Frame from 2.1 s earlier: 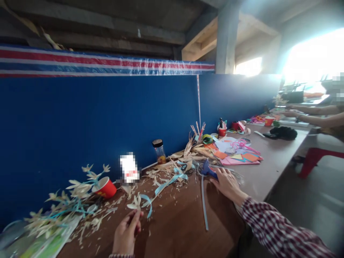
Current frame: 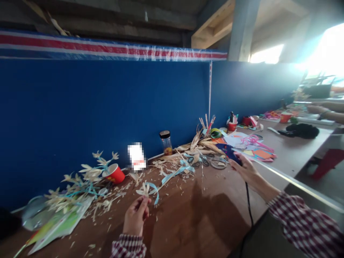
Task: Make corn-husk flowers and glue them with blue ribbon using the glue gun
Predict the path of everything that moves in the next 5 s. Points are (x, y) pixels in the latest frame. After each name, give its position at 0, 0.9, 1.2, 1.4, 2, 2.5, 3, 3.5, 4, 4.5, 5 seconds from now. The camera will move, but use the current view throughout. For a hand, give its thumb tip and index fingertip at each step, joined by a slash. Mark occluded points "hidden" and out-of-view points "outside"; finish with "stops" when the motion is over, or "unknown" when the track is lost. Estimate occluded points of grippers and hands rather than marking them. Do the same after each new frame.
corn-husk flower with blue ribbon: (146, 191) (135, 191) (136, 193) (136, 191) (136, 194) stops
blue hot glue gun: (228, 152) (160, 189) stops
left hand: (148, 198)/(148, 199) (139, 196)/(138, 199) (139, 197)/(138, 201) (139, 197)/(138, 201) (140, 198)/(140, 201) (139, 199)/(139, 202) (140, 199)/(139, 202) (138, 199)/(137, 202) (140, 199)/(138, 200) stops
right hand: (229, 159)/(230, 157) (170, 188)/(163, 197) (171, 186)/(164, 199) (171, 187)/(164, 199) stops

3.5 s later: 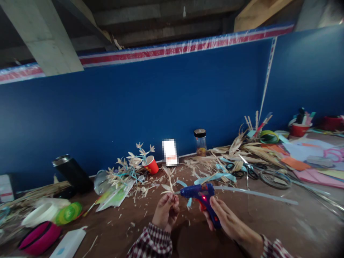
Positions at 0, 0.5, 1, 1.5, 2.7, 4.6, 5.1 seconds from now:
corn-husk flower with blue ribbon: (171, 190) (170, 190) (172, 190) (172, 191) (171, 189) hidden (177, 187)
blue hot glue gun: (203, 196) (202, 197) (202, 195) (203, 196) (202, 196) (282, 174) (287, 172)
right hand: (210, 197)/(202, 210) (211, 196)/(203, 209) (210, 197)/(202, 209) (210, 196)/(202, 208) (210, 197)/(200, 207) (296, 185)/(292, 173) (284, 173)/(285, 162)

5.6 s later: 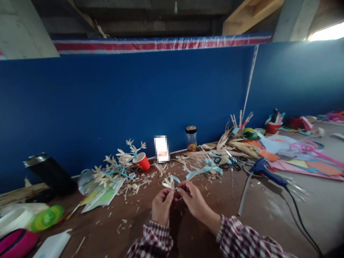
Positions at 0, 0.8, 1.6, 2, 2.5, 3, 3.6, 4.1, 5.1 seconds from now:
corn-husk flower with blue ribbon: (171, 185) (177, 186) (178, 188) (178, 189) (177, 188) (178, 188) (176, 187) (177, 187) (177, 195)
left hand: (174, 191)/(174, 192) (176, 194)/(178, 192) (179, 195)/(180, 192) (179, 195)/(180, 196) (179, 194)/(179, 194) (178, 195)/(179, 196) (178, 194)/(178, 195) (179, 193)/(178, 195) (182, 200)/(183, 202)
right hand: (179, 188)/(179, 190) (180, 189)/(182, 193) (183, 190)/(182, 195) (183, 191)/(183, 195) (182, 191)/(183, 196) (184, 187)/(185, 190) (181, 191)/(181, 195) (183, 191)/(183, 195) (183, 199)/(185, 196)

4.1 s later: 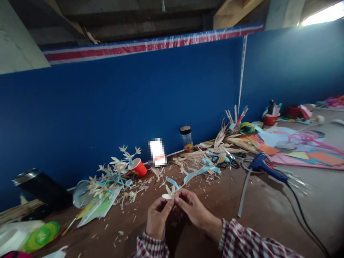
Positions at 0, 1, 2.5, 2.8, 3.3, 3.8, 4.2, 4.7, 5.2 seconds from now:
corn-husk flower with blue ribbon: (170, 193) (171, 202) (170, 195) (169, 194) (166, 195) (169, 195) (168, 199) stops
left hand: (173, 200)/(173, 201) (176, 207)/(177, 209) (172, 202)/(172, 206) (172, 200)/(172, 204) (171, 200)/(170, 200) (173, 201)/(173, 199) (173, 204)/(173, 202) stops
right hand: (176, 198)/(177, 201) (177, 207)/(180, 202) (174, 201)/(172, 201) (173, 202)/(171, 201) (174, 200)/(174, 205) (175, 199)/(174, 205) (175, 202)/(174, 206) (176, 201)/(173, 206) (176, 206)/(176, 208)

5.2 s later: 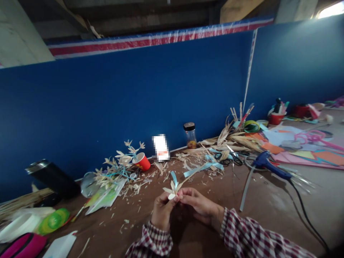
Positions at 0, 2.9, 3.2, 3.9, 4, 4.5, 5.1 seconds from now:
corn-husk flower with blue ribbon: (174, 192) (168, 183) stops
left hand: (177, 197)/(178, 196) (174, 189)/(172, 192) unknown
right hand: (181, 198)/(180, 200) (302, 189)/(292, 187) (307, 171)/(302, 174) (237, 161)/(234, 163) (235, 162)/(232, 163) (222, 164)/(217, 166) (219, 166)/(215, 166)

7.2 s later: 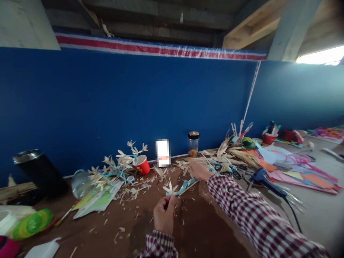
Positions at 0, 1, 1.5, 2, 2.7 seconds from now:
thin corn-husk strip: hidden (187, 181) (188, 191) (186, 191) (184, 194)
right hand: (190, 170)/(190, 167) (188, 179)/(188, 179) (189, 188)/(188, 189) (187, 190)/(186, 191) (184, 195)/(186, 195)

